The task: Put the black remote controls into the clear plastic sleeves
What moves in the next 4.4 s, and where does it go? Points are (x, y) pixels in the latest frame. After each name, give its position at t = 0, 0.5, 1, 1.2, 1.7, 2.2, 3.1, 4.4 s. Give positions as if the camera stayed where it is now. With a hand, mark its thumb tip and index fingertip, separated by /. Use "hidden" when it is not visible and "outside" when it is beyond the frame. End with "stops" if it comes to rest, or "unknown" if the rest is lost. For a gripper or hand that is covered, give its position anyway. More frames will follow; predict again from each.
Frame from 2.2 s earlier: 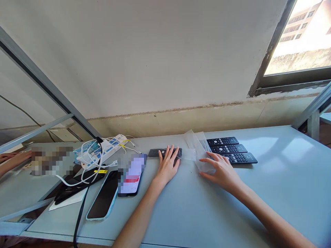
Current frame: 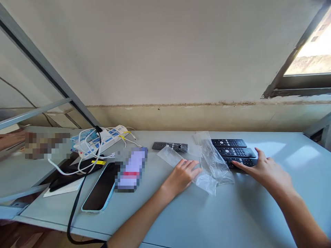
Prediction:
black remote control: (243, 163) (250, 153) (229, 150) (220, 148) (218, 149) (220, 150) (232, 160) (208, 169)
clear plastic sleeve: (187, 169) (183, 164) (185, 161) (181, 162) (178, 161) (176, 161) (174, 162) (168, 165)
left hand: (192, 172)/(199, 172) (189, 162)/(193, 166) (183, 156)/(189, 158) (178, 158)/(191, 153) (180, 157)/(188, 161) (180, 162)/(189, 153) (185, 159)/(189, 166) (189, 170)/(187, 170)
right hand: (232, 159)/(248, 150) (244, 147)/(249, 142) unknown

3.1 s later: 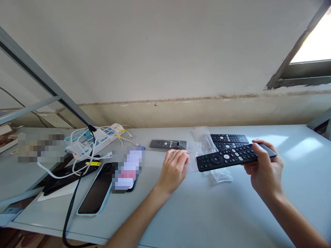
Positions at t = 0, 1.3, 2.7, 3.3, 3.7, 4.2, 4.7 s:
black remote control: (234, 157) (209, 168) (200, 164) (205, 158) (184, 168) (182, 171) (177, 167)
clear plastic sleeve: (172, 161) (166, 163) (178, 162) (184, 162) (190, 169) (192, 175) (187, 169)
left hand: (183, 157)/(188, 165) (189, 168)/(186, 168) (190, 164)/(191, 151) (197, 166)/(191, 150) (202, 176)/(197, 159) (206, 187)/(203, 168) (199, 178)/(198, 166)
right hand: (251, 141)/(254, 144) (213, 162)/(220, 162) (216, 161)/(203, 154) (229, 147)/(205, 144) (209, 171)/(197, 154) (201, 179)/(199, 162) (208, 164)/(204, 156)

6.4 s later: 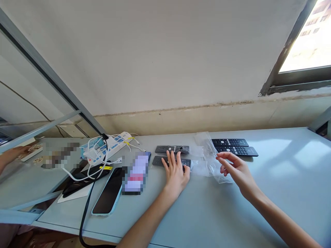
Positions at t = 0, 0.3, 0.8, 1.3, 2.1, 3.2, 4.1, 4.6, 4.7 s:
left hand: (182, 166)/(179, 154) (181, 164)/(177, 150) (181, 160)/(179, 148) (183, 160)/(177, 148) (183, 159)/(175, 147) (183, 157)/(179, 146) (139, 151)/(127, 153) (157, 148)/(149, 144) (170, 151)/(165, 144)
right hand: (217, 157)/(216, 158) (217, 157)/(217, 160) (215, 160)/(214, 163) (213, 159)/(214, 163) (213, 160)/(214, 164) (213, 160)/(214, 163) (218, 157)/(221, 159) (220, 156)/(224, 156) (221, 155)/(225, 155)

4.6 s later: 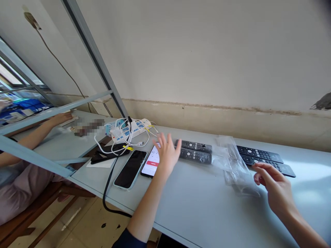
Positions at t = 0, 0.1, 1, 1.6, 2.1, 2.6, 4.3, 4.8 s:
clear plastic sleeve: (239, 169) (239, 169) (239, 169) (239, 169) (239, 169) (239, 169) (240, 190) (215, 162)
left hand: (178, 141)/(170, 135) (192, 147)/(186, 139) (218, 175)/(216, 173) (216, 172)/(214, 172) (215, 172)/(212, 174) (218, 177)/(215, 178) (220, 174)/(236, 172) (198, 152)/(206, 156)
right hand: (253, 165)/(255, 167) (253, 165)/(256, 166) (254, 165)/(257, 166) (255, 165)/(256, 165) (245, 167)/(250, 167) (241, 166)/(247, 166) unknown

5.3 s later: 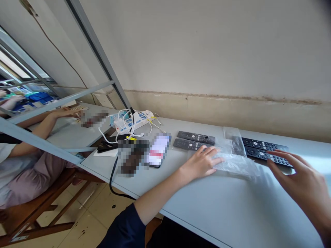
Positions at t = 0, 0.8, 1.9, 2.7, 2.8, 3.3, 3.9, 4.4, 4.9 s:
black remote control: (272, 158) (272, 158) (272, 158) (279, 160) (288, 158) (295, 144) (257, 147) (262, 146) (253, 152)
clear plastic sleeve: (228, 164) (217, 169) (209, 154) (207, 155) (205, 153) (204, 150) (200, 150) (200, 150) (201, 154)
left hand: (215, 166)/(221, 160) (207, 162)/(221, 164) (206, 149)/(211, 156) (216, 160)/(221, 165) (214, 157)/(221, 162) (206, 153)/(220, 156) (207, 150)/(215, 154) (209, 150)/(212, 156) (207, 154)/(217, 159)
right hand: (266, 159)/(264, 154) (254, 162)/(247, 160) (283, 153)/(291, 156) (280, 159)/(285, 159) (295, 157)/(299, 156) (326, 143)/(315, 142) (270, 161)/(265, 160) (284, 164)/(265, 175) (269, 170)/(256, 179)

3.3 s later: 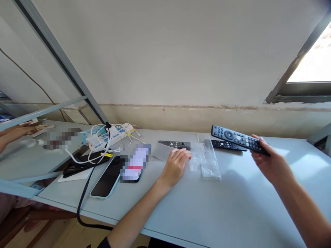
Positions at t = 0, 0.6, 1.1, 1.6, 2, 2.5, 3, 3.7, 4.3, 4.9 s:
black remote control: (241, 141) (216, 147) (219, 145) (214, 152) (214, 148) (226, 146) (226, 160) (223, 162) (223, 164) (218, 165)
clear plastic sleeve: (177, 156) (175, 157) (175, 157) (177, 160) (176, 159) (176, 158) (175, 159) (173, 161) stops
left hand: (180, 158)/(192, 159) (181, 155)/(189, 158) (183, 155)/(186, 160) (182, 159)/(191, 162) (183, 161)/(190, 167) (190, 159)/(194, 157) (190, 159)/(191, 153) (194, 166)/(194, 159) (195, 169)/(196, 163) (194, 165)/(193, 160)
right hand: (255, 137)/(252, 138) (226, 157)/(221, 157) (234, 158)/(222, 169) (225, 165)/(216, 174) (229, 161)/(223, 174) (241, 147)/(246, 150) (242, 152)/(245, 158) (240, 156)/(243, 156) (236, 153)/(240, 157) (230, 157)/(233, 161)

